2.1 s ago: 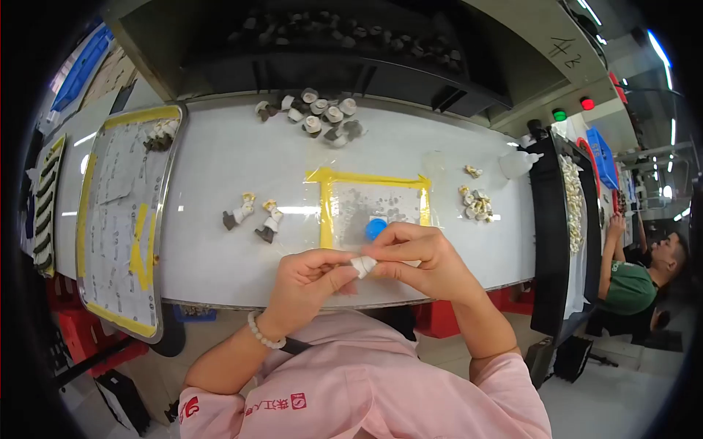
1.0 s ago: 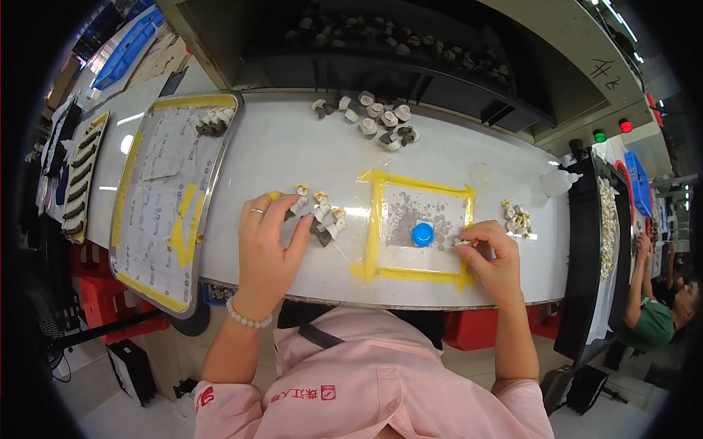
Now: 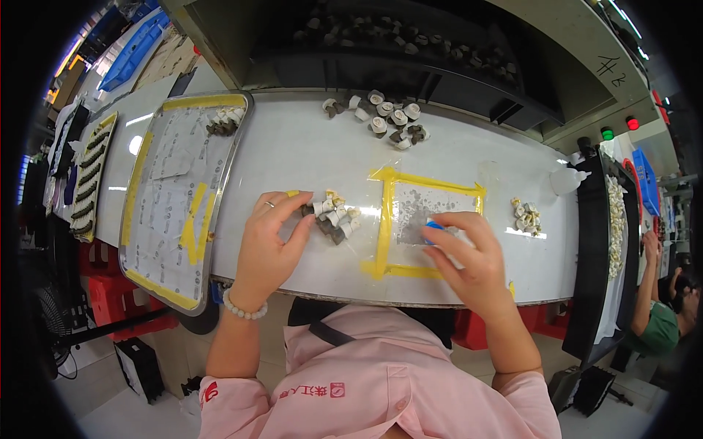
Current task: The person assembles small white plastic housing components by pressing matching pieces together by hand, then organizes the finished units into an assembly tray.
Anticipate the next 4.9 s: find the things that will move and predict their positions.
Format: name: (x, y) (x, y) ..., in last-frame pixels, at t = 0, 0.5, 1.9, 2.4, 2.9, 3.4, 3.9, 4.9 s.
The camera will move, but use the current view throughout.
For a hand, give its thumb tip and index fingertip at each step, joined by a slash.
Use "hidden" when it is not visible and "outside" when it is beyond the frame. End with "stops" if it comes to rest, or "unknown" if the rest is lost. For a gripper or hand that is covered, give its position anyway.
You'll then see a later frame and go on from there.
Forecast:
assembled white plastic unit: (322, 205) (327, 205) (195, 124) stops
assembled white plastic unit: (333, 216) (335, 218) (208, 123) (213, 120) (205, 121) stops
assembled white plastic unit: (345, 227) (341, 227) (215, 123) stops
white housing with gray base: (333, 108) (333, 108) (333, 108) (333, 108) (329, 114) (315, 164) (368, 243) (400, 251)
white and brass insert: hidden hidden hidden hidden hidden (523, 214) (495, 240) (448, 235)
left hand: (310, 222)/(309, 200) (316, 220)/(317, 205) (209, 127)/(197, 120) (215, 117)/(206, 102) (327, 130)/(328, 115) (314, 177)/(318, 155) (361, 260)/(366, 227) (388, 268)/(395, 240)
right hand: (433, 248)/(431, 229) (366, 243)/(353, 226) (481, 249)/(483, 231) (507, 243)/(511, 226) (527, 232)/(533, 216) (514, 226)/(514, 218) (486, 251)/(492, 240) (447, 248)/(448, 230)

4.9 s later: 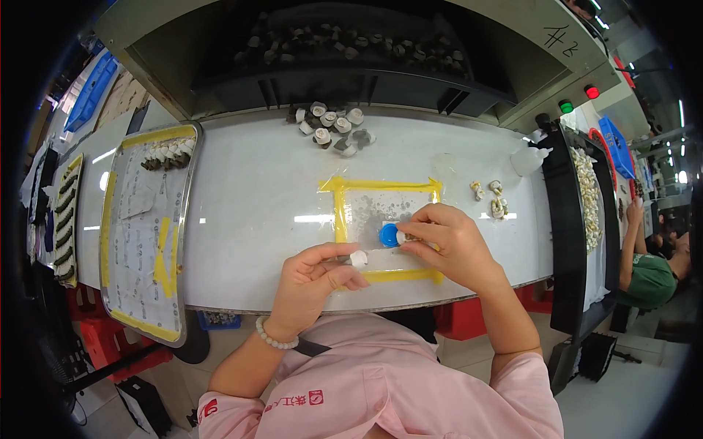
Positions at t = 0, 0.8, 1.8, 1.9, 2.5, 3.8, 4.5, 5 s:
white housing with gray base: (356, 259) (356, 260) (358, 266) (360, 267) (261, 235) stops
white and brass insert: (444, 229) (444, 229) (444, 229) (444, 229) (443, 230) (413, 233) (400, 233) (387, 256)
white and brass insert: (403, 236) (388, 233) (368, 263) (370, 264) (267, 220) stops
white housing with gray base: hidden hidden hidden hidden (344, 148) (329, 243) (355, 256) (372, 261)
left hand: (350, 276)/(354, 247) (351, 272)/(354, 250) (350, 273)/(356, 258) (350, 274)/(355, 259) (277, 219)/(267, 195) (333, 258)/(330, 229) (346, 263)/(349, 237) (360, 271)/(363, 250)
right hand: (407, 247)/(405, 230) (401, 245)/(398, 228) (375, 277)/(368, 254) (380, 276)/(372, 254) (445, 241)/(443, 226) (416, 243)/(417, 228) (404, 244)/(401, 227) (393, 265)/(384, 244)

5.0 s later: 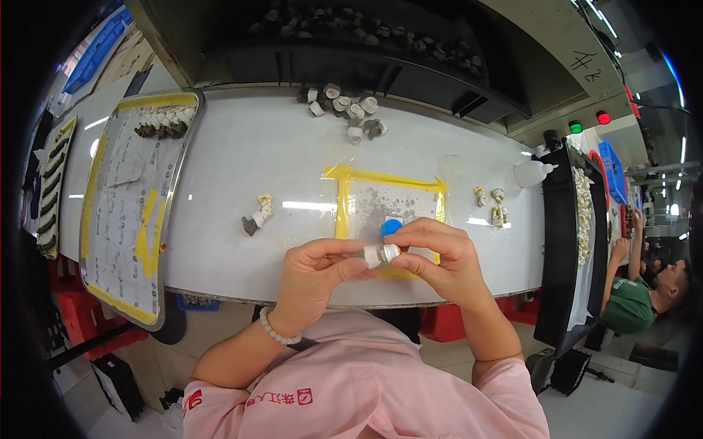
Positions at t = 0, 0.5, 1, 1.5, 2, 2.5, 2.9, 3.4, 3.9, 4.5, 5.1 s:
white and brass insert: (390, 252) (383, 260) (285, 221) (281, 211) (283, 209) stops
white housing with gray base: (371, 256) (372, 263) (282, 234) (271, 225) (273, 224) stops
white housing with gray base: (355, 133) (355, 133) (355, 133) (355, 133) (352, 149) (349, 164) (339, 244) (367, 253) (367, 260) (300, 241) (293, 238)
white and brass insert: hidden hidden (483, 203) (456, 212) (436, 220) (397, 230) (400, 229) (391, 249) (378, 258) (306, 227) (303, 224)
white and brass insert: hidden hidden hidden hidden hidden hidden hidden hidden (504, 221) (500, 214) (429, 246)
left hand: (358, 265)/(363, 243) (360, 271)/(365, 255) (278, 253)/(276, 239) (282, 238)/(264, 207) (345, 143)/(361, 126) (342, 179)/(351, 161) (339, 256)/(350, 226) (353, 260)/(356, 243) (356, 267)/(359, 252) (295, 259)/(294, 246) (341, 172)/(341, 142)
right hand: (394, 262)/(388, 239) (386, 273)/(380, 250) (480, 212)/(482, 194) (462, 219)/(462, 203) (445, 228)/(440, 212) (408, 241)/(400, 226) (410, 241)/(401, 222) (398, 260)/(385, 236) (385, 269)/(374, 248) (494, 221)/(504, 209) (428, 247)/(433, 237)

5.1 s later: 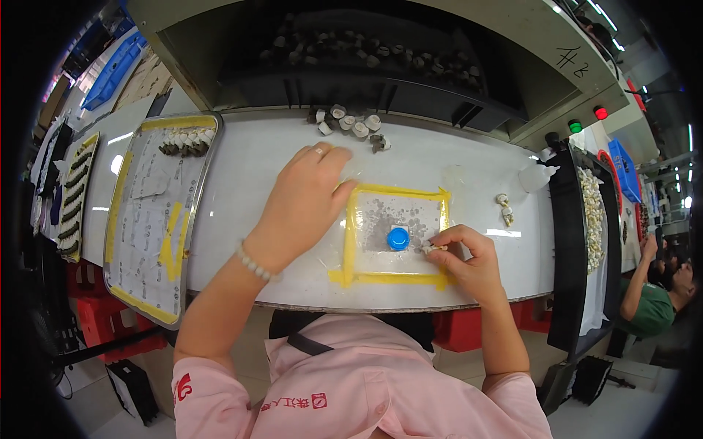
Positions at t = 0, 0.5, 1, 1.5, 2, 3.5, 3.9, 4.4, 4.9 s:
white housing with gray base: (380, 143) (369, 189) (354, 252) (371, 266) (379, 264) (312, 254) stops
white and brass insert: (431, 250) (434, 237) (411, 239) (399, 237) (394, 259) (322, 241) stops
white housing with gray base: hidden hidden (358, 128) (358, 128) (358, 128) (358, 128) (374, 119) (369, 153) (350, 224)
white and brass insert: hidden hidden (505, 213) (505, 213) (505, 213) (440, 240) (426, 237) (400, 236) (408, 240)
left hand: (347, 185)/(346, 158) (374, 156)/(374, 148) (358, 271)/(361, 238) (364, 280)/(371, 254) (366, 275)/(374, 255) (343, 187)/(336, 155) (370, 132)/(356, 123) (372, 161)/(373, 147) (356, 234)/(365, 207)
right hand: (434, 253)/(438, 244) (433, 247)/(433, 230) (415, 248)/(409, 231) (408, 247)/(399, 229) (400, 269)/(390, 246) (445, 249)/(443, 232) (432, 246)/(429, 231) (409, 246)/(402, 233) (414, 250)/(408, 234)

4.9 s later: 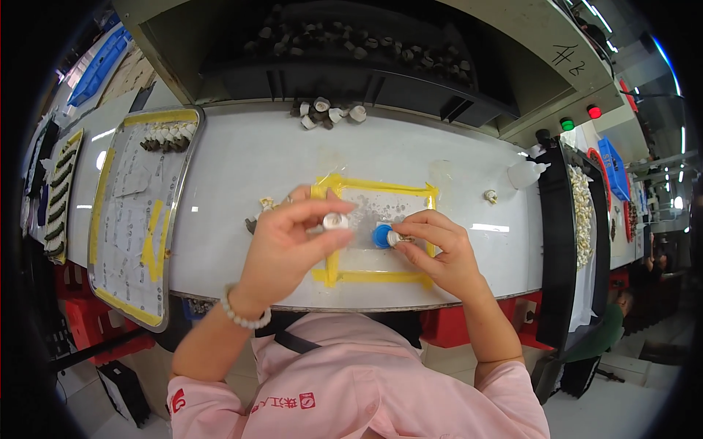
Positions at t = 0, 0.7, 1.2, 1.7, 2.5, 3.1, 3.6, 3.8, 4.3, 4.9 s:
white housing with gray base: (256, 222) (256, 222) (256, 222) (256, 222) (272, 217) (270, 220) (267, 218) (211, 205) hidden hidden
white housing with gray base: (273, 230) (273, 230) (273, 230) (273, 230) (285, 226) (285, 222) (283, 221) (229, 209) hidden hidden
white housing with gray base: (283, 241) (283, 241) (283, 241) (283, 241) (297, 237) (302, 239) (298, 237) (236, 219) hidden hidden
white housing with gray base: (297, 253) (297, 253) (297, 253) (297, 253) (305, 248) (311, 252) (305, 250) (245, 228) hidden hidden
white housing with gray base: (335, 222) (361, 276) (362, 284) (337, 275) (311, 264) (311, 268) (311, 264) (251, 239) hidden hidden
white and brass insert: (395, 238) (380, 271) (371, 281) (349, 272) (318, 254) hidden hidden hidden hidden hidden
left hand: (342, 232)/(351, 204) (358, 282)/(364, 260) (357, 287)/(361, 274) (292, 273)/(266, 226) (302, 268)/(288, 233) (318, 273)/(299, 232) (307, 267)/(288, 226) (254, 246)/(225, 206) (142, 143)/(126, 138) (148, 125)/(131, 122)
right hand: (402, 247)/(395, 231) (388, 280)/(378, 260) (378, 292)/(368, 274) (361, 279)/(350, 265) (332, 268)/(324, 257) (332, 269)/(326, 258) (379, 275)/(371, 263) (413, 277)/(409, 268) (427, 270)/(423, 261) (425, 271)/(423, 261)

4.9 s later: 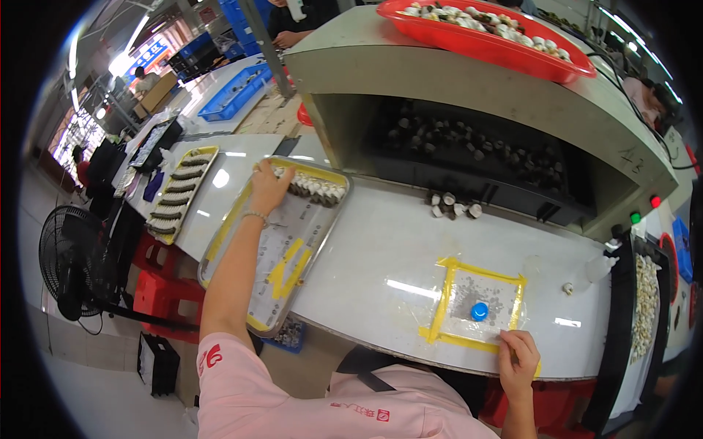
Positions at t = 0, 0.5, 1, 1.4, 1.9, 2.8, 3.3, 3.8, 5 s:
white housing with gray base: (434, 199) (430, 222) (426, 245) (440, 296) (465, 330) (426, 317) (419, 317) (450, 328) (448, 330)
white and brass insert: (568, 288) (568, 288) (566, 285) (521, 309) (513, 318) (484, 310) (483, 307) (485, 311) (459, 330)
left hand: (293, 172)/(276, 162) (431, 224)/(434, 206) (414, 255)/(422, 243) (426, 308)/(432, 290) (449, 344)/(460, 328) (413, 326)/(429, 308) (419, 328)/(424, 309) (446, 342)/(457, 316) (435, 333)/(440, 320)
right hand: (503, 346)/(503, 336) (531, 337)/(534, 325) (564, 294)/(568, 279) (525, 318)/(524, 303) (512, 326)/(515, 311) (486, 318)/(484, 308) (486, 316)/(485, 306) (487, 322)/(487, 305) (567, 337)/(576, 308)

